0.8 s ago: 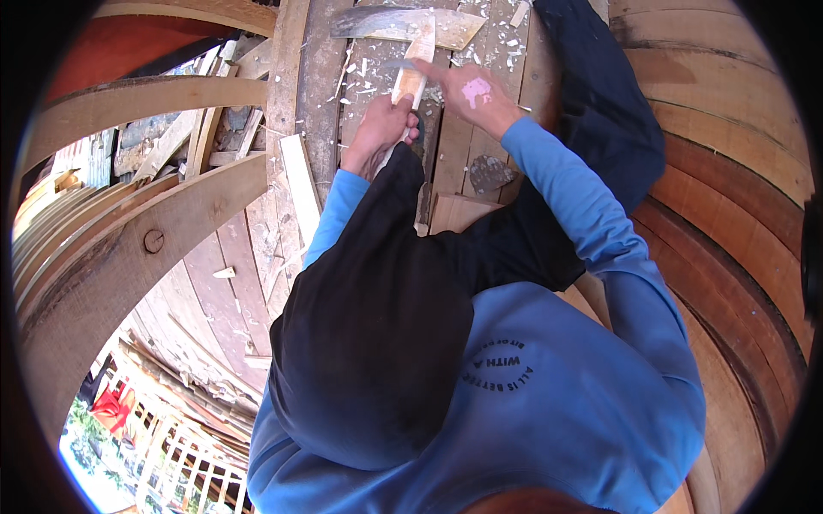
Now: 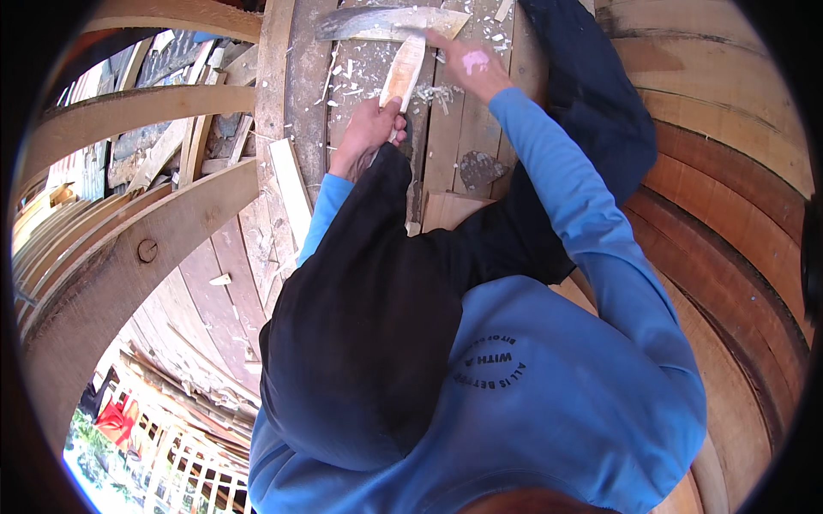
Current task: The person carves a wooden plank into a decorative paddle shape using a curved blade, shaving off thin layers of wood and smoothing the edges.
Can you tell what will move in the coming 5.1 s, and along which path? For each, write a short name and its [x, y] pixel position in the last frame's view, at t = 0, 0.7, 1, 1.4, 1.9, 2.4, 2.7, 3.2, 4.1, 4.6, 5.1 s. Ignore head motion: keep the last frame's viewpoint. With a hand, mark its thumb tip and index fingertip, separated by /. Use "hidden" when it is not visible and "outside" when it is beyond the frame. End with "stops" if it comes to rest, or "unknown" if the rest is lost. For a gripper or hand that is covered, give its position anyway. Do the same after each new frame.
carved wooden paddle piece: [397, 87] [418, 70] [444, 18] [394, 16] [415, 31] [415, 31] [403, 32] [404, 35] outside [356, 36] [356, 36]
curved knife with wooden handle: [424, 35] [482, 18] [554, 21] [516, 116] [515, 110] [495, 111] [500, 111] [497, 113] [498, 112] hidden hidden
left hand: [399, 100]/[401, 111] [421, 79]/[426, 80] [368, 48]/[367, 46] outside outside [366, 77]/[367, 86] [400, 70]/[396, 77] [403, 73]/[401, 79] [375, 29]/[374, 37] [350, 69]/[349, 72] [340, 314]/[328, 312]
right hand: [447, 59]/[421, 39] [450, 21]/[459, 8] [526, 15]/[533, 18] [491, 105]/[495, 100] [495, 108]/[498, 97] [477, 111]/[474, 105] [483, 114]/[479, 106] [481, 112]/[476, 106] [481, 113]/[477, 105] [491, 104]/[485, 97] [465, 13]/[461, 12]

